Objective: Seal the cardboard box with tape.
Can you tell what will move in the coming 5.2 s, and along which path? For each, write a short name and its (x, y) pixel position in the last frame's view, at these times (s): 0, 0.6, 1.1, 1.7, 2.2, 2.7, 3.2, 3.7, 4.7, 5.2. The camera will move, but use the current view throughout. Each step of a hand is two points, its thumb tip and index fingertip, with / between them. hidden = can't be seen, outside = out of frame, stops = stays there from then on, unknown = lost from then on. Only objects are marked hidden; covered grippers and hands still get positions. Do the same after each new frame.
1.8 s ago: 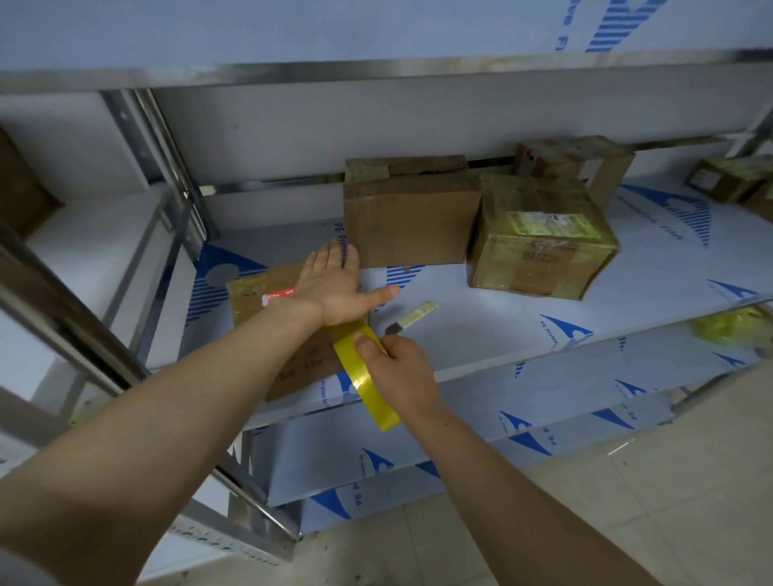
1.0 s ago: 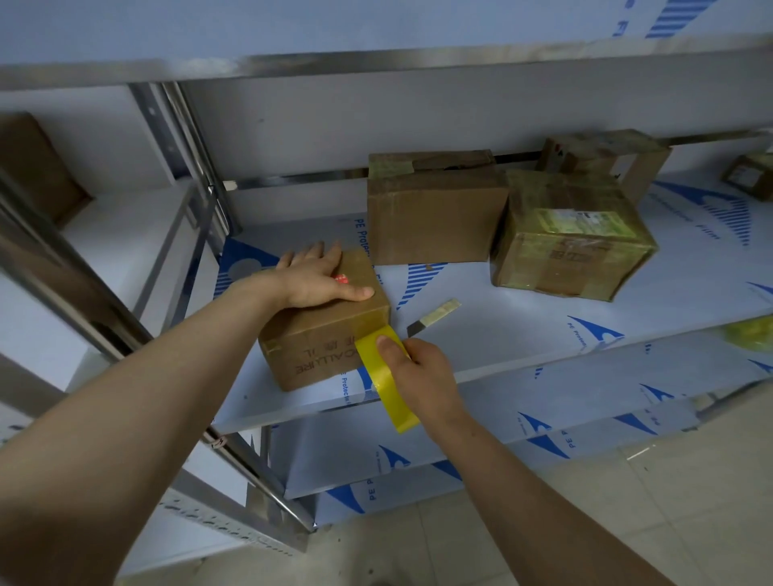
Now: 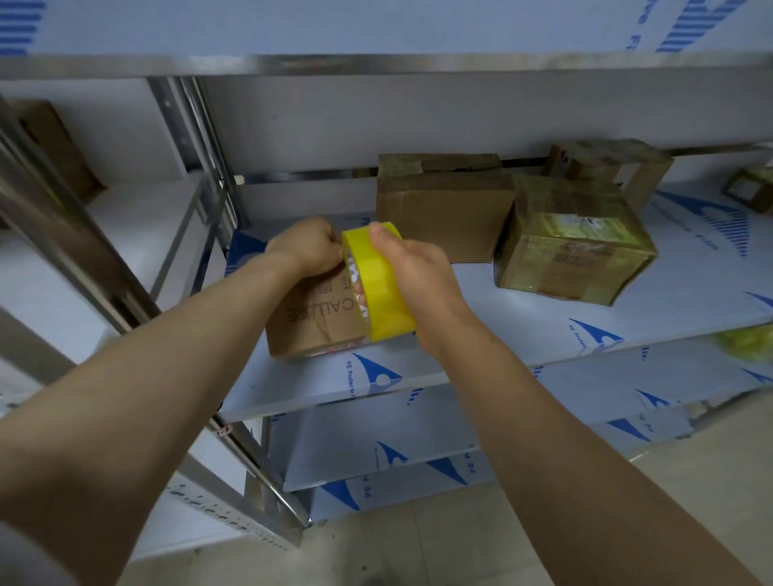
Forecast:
small cardboard box with red sticker: (320, 308) (334, 305) (316, 293) (334, 277) (325, 274) (341, 283) stops
yellow tape roll: (378, 282) (403, 396) (394, 399) (376, 368) (360, 370) (371, 366) (367, 365) (368, 367) (374, 383) (369, 381)
utility knife: (441, 313) (441, 313) (441, 313) (441, 313) (441, 313) (436, 327) (467, 302) (383, 276) (403, 302) (458, 317)
left hand: (353, 247)/(337, 257) (380, 239)/(355, 261) (401, 249)/(350, 241) (426, 242)/(389, 240) (414, 260)/(388, 237) (384, 288)/(361, 277) (382, 300)/(359, 285) (377, 311)/(387, 325) stops
right hand: (363, 224)/(366, 259) (383, 324)/(388, 379) (363, 326)/(373, 361) (355, 287)/(358, 339) (363, 329)/(353, 342) (440, 312)/(437, 328) (472, 312)/(467, 309) (365, 283)/(367, 286) (405, 288)/(402, 284) (459, 310)/(452, 303)

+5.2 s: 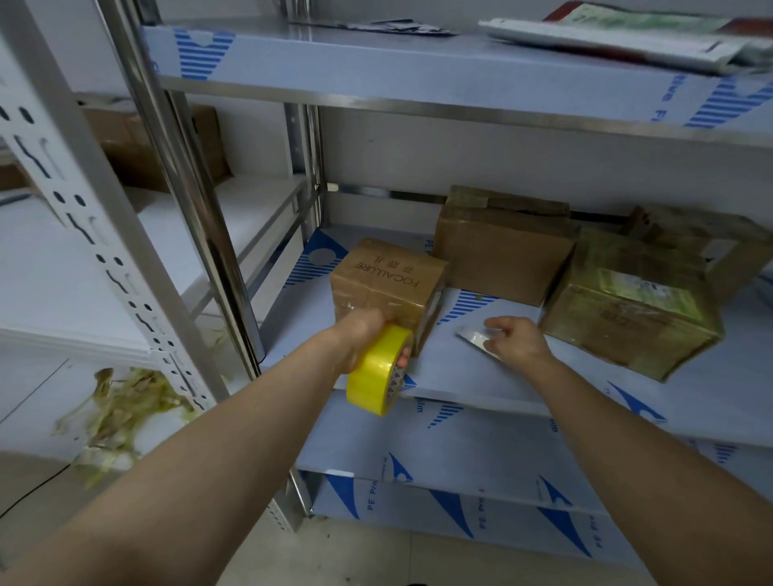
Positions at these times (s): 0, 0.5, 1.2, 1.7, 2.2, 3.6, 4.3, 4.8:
small cardboard box with red sticker: (389, 290) (382, 288) (385, 290) (388, 290) (399, 300) (405, 321) (411, 317) (411, 317)
yellow tape roll: (379, 369) (380, 370) (353, 370) (356, 370) (327, 365) (303, 331) (310, 332) (326, 408)
utility knife: (479, 341) hidden hidden (483, 363) stops
left hand: (403, 314)/(408, 328) (401, 315)/(407, 322) (385, 316)/(388, 323) (390, 319)/(390, 323) (351, 310)/(349, 326) (308, 279)/(300, 291) (306, 271)/(308, 278) (347, 267)/(352, 279)
right hand: (488, 338)/(484, 331) (402, 273)/(399, 250) (388, 297)/(391, 269) (407, 312)/(394, 269) (422, 318)/(411, 258) (412, 333)/(424, 285) (289, 360)/(296, 341) (303, 382)/(304, 400)

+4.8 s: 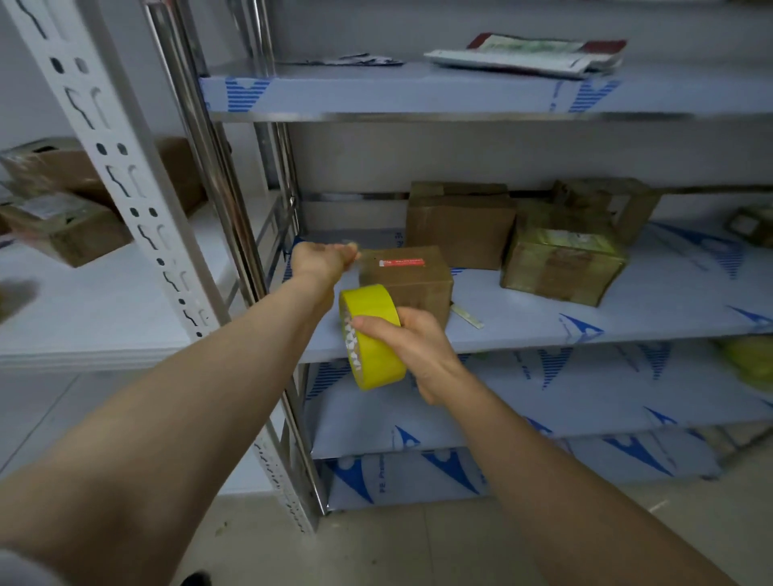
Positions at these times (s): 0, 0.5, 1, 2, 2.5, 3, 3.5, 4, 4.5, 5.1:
yellow tape roll: (372, 336) (387, 330) (379, 317) (368, 336) (368, 332) (370, 333) (373, 331) (377, 329) stops
left hand: (355, 246)/(360, 255) (361, 216)/(349, 222) (374, 231)/(352, 239) (373, 252)/(375, 258) (406, 245)/(387, 260) (381, 244)/(387, 248) (398, 261)/(394, 251) (422, 259)/(385, 243) (368, 232)/(375, 253) (398, 275)/(376, 247)
right hand: (352, 321)/(355, 333) (379, 301)/(384, 336) (376, 281)/(379, 317) (363, 314)/(366, 338) (364, 310)/(361, 329) (365, 306)/(363, 322) (379, 306)/(377, 302) (383, 304)/(376, 305) (387, 306)/(389, 323) (386, 303)/(388, 298)

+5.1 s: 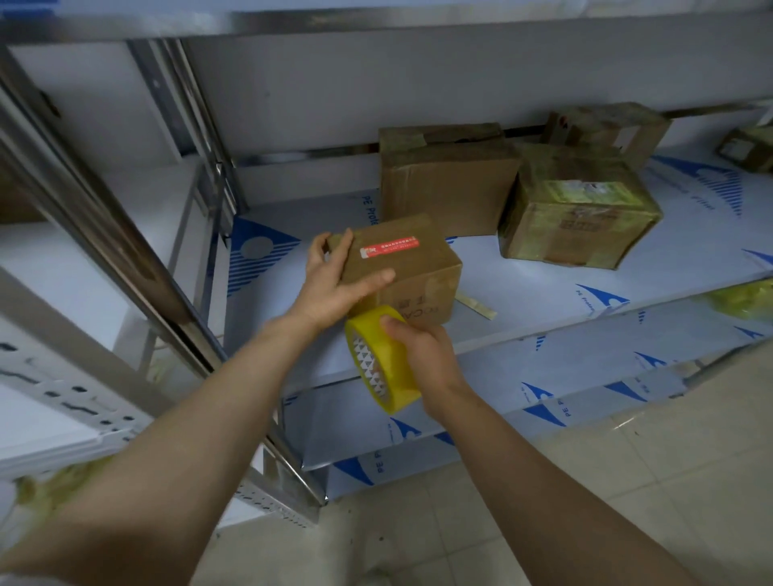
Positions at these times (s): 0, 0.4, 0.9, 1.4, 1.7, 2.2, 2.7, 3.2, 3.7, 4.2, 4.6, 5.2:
small cardboard box with red sticker: (399, 273) (410, 269) (361, 282) (351, 252) (363, 260) (378, 253) (375, 243) (374, 240) (373, 250) (348, 302) (353, 299) (352, 294)
yellow tape roll: (383, 359) (394, 321) (333, 221) (367, 294) (400, 344) (390, 338) (390, 337) (387, 341) (384, 342) (377, 262) (320, 235) (335, 218)
left hand: (391, 275)/(349, 231) (373, 260)/(361, 248) (317, 232)/(321, 240) (321, 219)/(316, 235) (324, 220)/(322, 235) (371, 219)/(321, 218) (300, 208)/(318, 216) (338, 226)/(308, 219) (358, 242)/(319, 219) (341, 244)/(362, 263) (295, 237)/(331, 235) (318, 246)/(307, 230)
right hand: (381, 320)/(383, 312) (382, 290)/(373, 288) (333, 192)/(334, 215) (345, 227)/(360, 275) (389, 292)/(406, 324) (376, 287)/(383, 292) (376, 284)/(385, 290) (375, 286)/(380, 291) (370, 285)/(379, 281) (351, 246)/(352, 246) (305, 194)/(311, 222) (347, 171)/(340, 208)

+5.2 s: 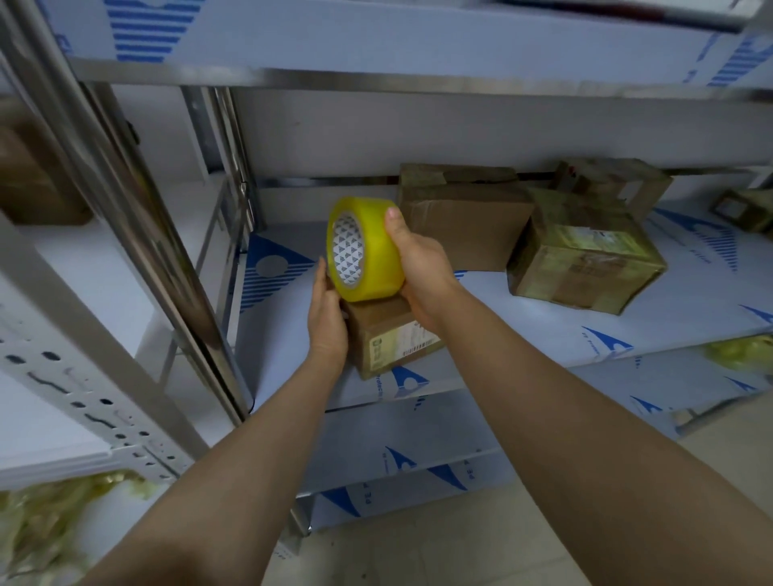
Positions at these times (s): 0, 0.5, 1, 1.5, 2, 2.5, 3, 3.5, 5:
small cardboard box with red sticker: (389, 329) (366, 307) (398, 298) (398, 301) (408, 299) (404, 298) (406, 297) (409, 298) (407, 324)
yellow tape roll: (365, 249) (407, 326) (417, 362) (408, 376) (408, 374) (407, 375) (407, 374) (419, 370) (386, 248)
left hand: (342, 273)/(329, 256) (346, 289)/(339, 253) (341, 290)/(348, 265) (329, 272)/(338, 257) (365, 260)/(376, 248) (338, 248)/(349, 252) (380, 275)/(346, 249) (364, 269)/(360, 269) (364, 273)/(357, 244)
right hand: (381, 207)/(370, 240) (393, 254)/(405, 293) (411, 307)/(417, 337) (405, 331)/(405, 351) (410, 331)/(409, 347) (407, 332)/(405, 347) (407, 329)/(404, 343) (411, 317)/(414, 337) (374, 196)/(382, 225)

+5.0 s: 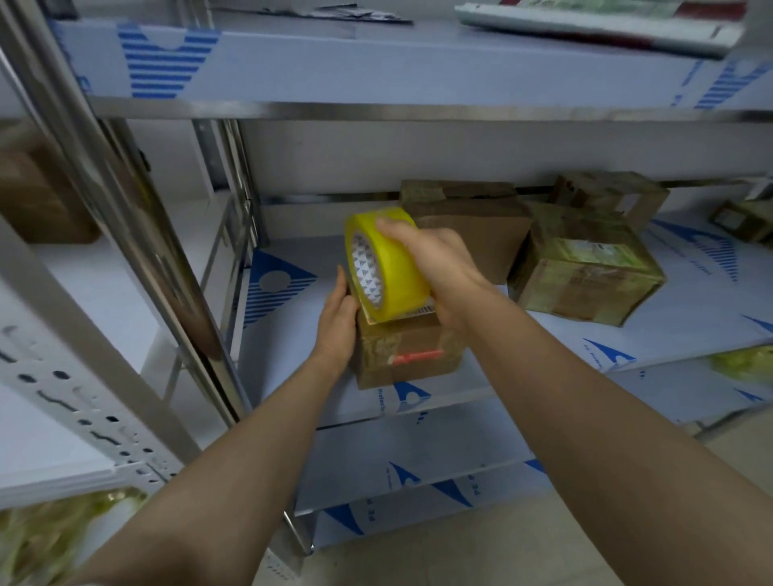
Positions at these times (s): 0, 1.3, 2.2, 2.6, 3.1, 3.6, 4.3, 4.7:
small cardboard box with red sticker: (408, 338) (418, 320) (411, 318) (411, 318) (407, 340) (399, 341) (404, 317) (409, 321)
yellow tape roll: (386, 265) (408, 391) (409, 387) (409, 389) (386, 277) (360, 257) (426, 401) (413, 416)
left hand: (365, 287)/(358, 260) (368, 275)/(356, 266) (372, 270)/(341, 270) (356, 275)/(363, 286) (343, 279)/(365, 286) (340, 288)/(357, 284) (338, 290)/(352, 281) (367, 272)/(365, 289)
right hand: (374, 215)/(382, 242) (408, 379)/(397, 384) (407, 381)/(403, 390) (409, 380)/(395, 376) (374, 219)/(379, 247) (353, 232)/(356, 266) (418, 348)/(415, 373) (411, 379)/(414, 413)

